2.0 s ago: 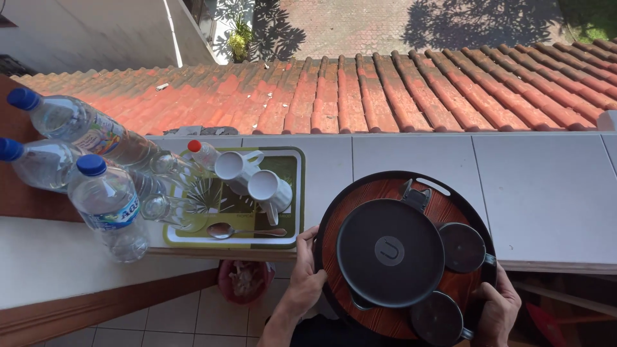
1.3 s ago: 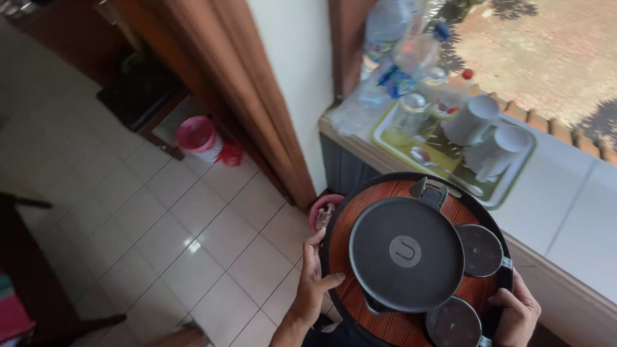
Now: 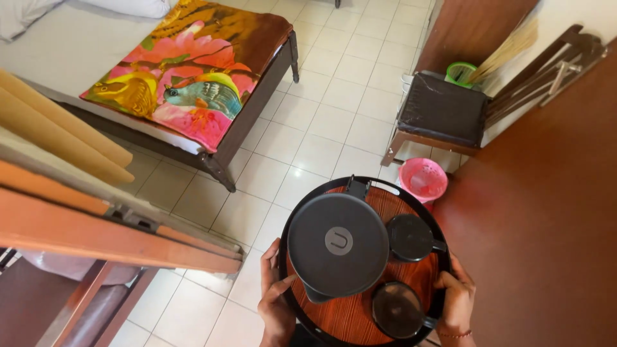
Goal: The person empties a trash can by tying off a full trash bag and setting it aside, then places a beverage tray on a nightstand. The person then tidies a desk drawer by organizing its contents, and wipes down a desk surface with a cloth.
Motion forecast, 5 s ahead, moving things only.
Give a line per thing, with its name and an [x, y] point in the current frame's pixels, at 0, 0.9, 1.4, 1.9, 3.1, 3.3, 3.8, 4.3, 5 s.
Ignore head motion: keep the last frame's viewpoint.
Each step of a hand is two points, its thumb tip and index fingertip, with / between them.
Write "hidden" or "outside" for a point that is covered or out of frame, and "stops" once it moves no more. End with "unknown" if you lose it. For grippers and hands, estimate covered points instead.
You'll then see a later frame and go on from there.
round wooden tray with black jug and two mugs: [364, 264] [308, 85] [300, 36] [286, 12] outside outside outside outside outside
left hand: [286, 281]/[277, 241] [250, 62]/[252, 51] [254, 15]/[254, 9] [251, 8]/[247, 12] outside outside outside outside outside
right hand: [440, 279]/[441, 246] [355, 106]/[361, 90] [339, 54]/[347, 43] [315, 15]/[323, 8] outside outside outside outside outside

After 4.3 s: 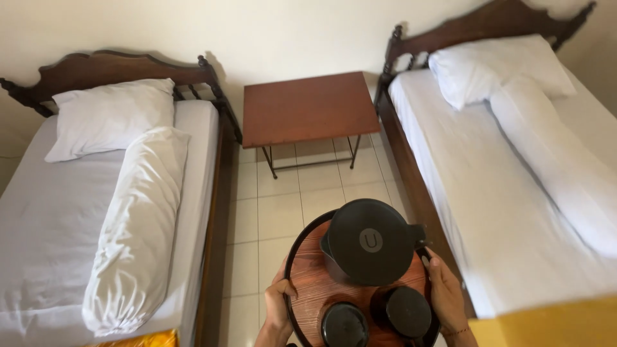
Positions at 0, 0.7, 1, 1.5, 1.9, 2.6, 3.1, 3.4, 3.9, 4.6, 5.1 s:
round wooden tray with black jug and two mugs: [364, 287] [281, 217] [233, 223] [186, 273] [177, 304] [186, 315] [187, 311] [189, 288] [189, 288] hidden hidden
left hand: [293, 289]/[300, 253] [222, 220]/[225, 210] [167, 227]/[176, 218] [121, 286]/[128, 275] [119, 315]/[125, 306] [141, 335]/[143, 323] [126, 327]/[132, 327] outside outside outside outside
right hand: [435, 260]/[421, 251] [330, 194]/[327, 194] [274, 200]/[274, 196] [226, 249]/[226, 248] [217, 290]/[218, 284] [218, 310]/[218, 292] [222, 310]/[236, 292] [223, 314]/[227, 308] [187, 297]/[187, 297] outside outside

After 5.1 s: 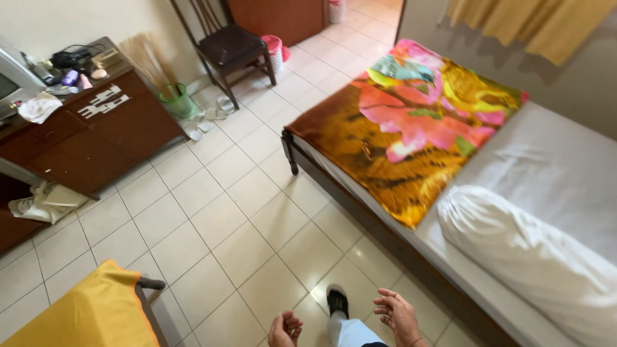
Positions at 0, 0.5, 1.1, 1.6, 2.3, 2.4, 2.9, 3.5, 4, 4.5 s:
wooden desk drawer: [102, 104] [102, 104] [102, 104] [102, 104] [102, 104] [102, 104] hidden hidden hidden [135, 136]
left hand: [278, 312]/[291, 311] [246, 262]/[258, 259] [179, 180]/[190, 179] [162, 163]/[172, 160] [133, 156]/[141, 153] [125, 156]/[132, 153] [98, 136]/[108, 135] [106, 127]/[115, 126] [148, 150]/[152, 148] [144, 149]/[144, 147]
right hand: [387, 296]/[379, 291] [332, 212]/[328, 211] [245, 153]/[243, 153] [232, 132]/[231, 134] [176, 114]/[174, 117] [170, 121]/[168, 125] [127, 124]/[128, 127] [127, 113]/[127, 117] [151, 143]/[147, 147] [149, 147]/[146, 145]

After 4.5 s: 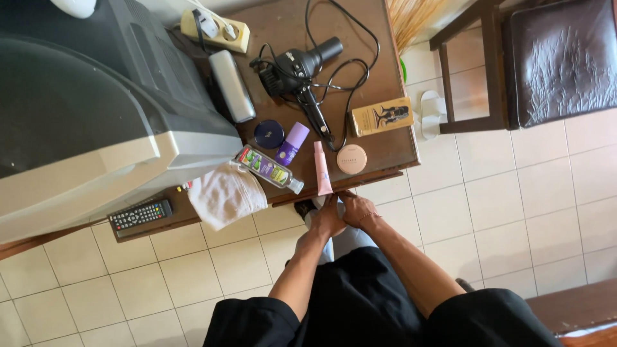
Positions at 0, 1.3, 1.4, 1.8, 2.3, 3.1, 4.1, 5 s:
wooden desk drawer: [335, 190] [340, 222] stops
small gold box: [382, 117] [364, 128] [360, 127] [373, 150] [382, 210] [371, 200] [378, 192] [376, 187]
left hand: [341, 222]/[333, 191] [336, 159]/[331, 142] [335, 157]/[327, 137] [352, 167]/[344, 145] [367, 221]/[366, 197] [360, 219]/[356, 207] [354, 217]/[354, 197] [348, 206]/[348, 191]
right hand: [348, 211]/[338, 191] [368, 148]/[365, 122] [364, 146]/[361, 117] [368, 167]/[375, 135] [371, 220]/[390, 201] [361, 212]/[378, 204] [381, 220]/[382, 191] [367, 185]/[378, 166]

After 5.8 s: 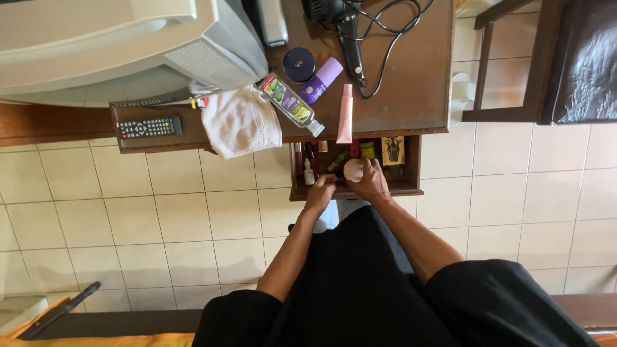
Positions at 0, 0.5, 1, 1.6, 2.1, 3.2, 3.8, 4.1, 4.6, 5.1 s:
pink cosmetic tube: [345, 115] [351, 112] [332, 167] [326, 153] stops
clear bottle with colorful label: [291, 103] [291, 103] [291, 103] [306, 150] [315, 162] [308, 154] stops
small purple bottle: [321, 80] [321, 80] [321, 80] [321, 80] [315, 99] [337, 155] stops
round dark blue compact: [299, 65] [299, 65] [299, 65] [299, 65] [299, 65] [299, 65] [340, 156] [356, 168] hidden hidden
black corded hair dryer: [339, 12] [339, 12] [339, 12] [339, 12] [339, 12] [339, 12] [339, 12] [339, 12] [339, 12] outside
left hand: [334, 185]/[334, 175] [330, 182]/[333, 176] [307, 142]/[293, 141] [328, 166]/[307, 158] [336, 180]/[326, 178] [313, 78]/[281, 58] [349, 173]/[338, 155] [361, 184]/[351, 158] [343, 177]/[342, 166] [338, 175]/[341, 171]
right hand: [348, 182]/[361, 159] [343, 134]/[362, 125] [341, 184]/[350, 172] [327, 113]/[324, 80] [324, 117]/[322, 85] [357, 158]/[353, 156] [363, 169]/[356, 164] [359, 167]/[367, 164] [367, 149]/[365, 144] [340, 78]/[364, 56]

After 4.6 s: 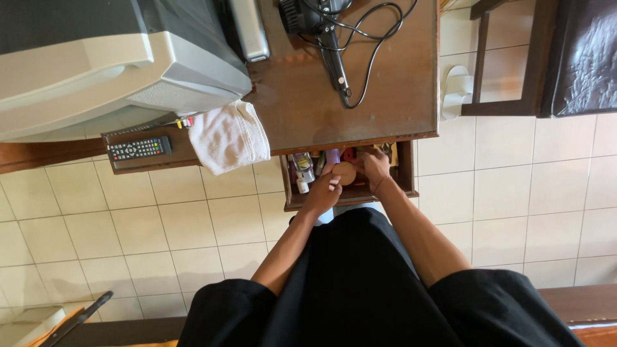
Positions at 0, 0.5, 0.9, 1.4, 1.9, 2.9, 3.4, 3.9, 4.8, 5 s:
black corded hair dryer: [314, 15] [324, 14] [310, 60] [304, 146] [312, 157] [281, 142] [285, 178] [311, 182] [258, 97] [244, 84]
left hand: [340, 185]/[338, 174] [335, 184]/[338, 179] [325, 168]/[329, 162] [340, 173]/[330, 159] [330, 186]/[314, 168] [282, 174]/[291, 165] [297, 192]/[303, 191] [317, 201]/[314, 194] [305, 121]/[307, 125] [300, 111]/[297, 111]
right hand: [363, 156]/[361, 150] [330, 89]/[352, 67] [333, 123]/[345, 108] [335, 168]/[339, 155] [331, 117]/[346, 118] [354, 187]/[367, 175] [342, 140]/[383, 138] [362, 127]/[383, 128] [328, 203]/[332, 162] [320, 214]/[325, 194]

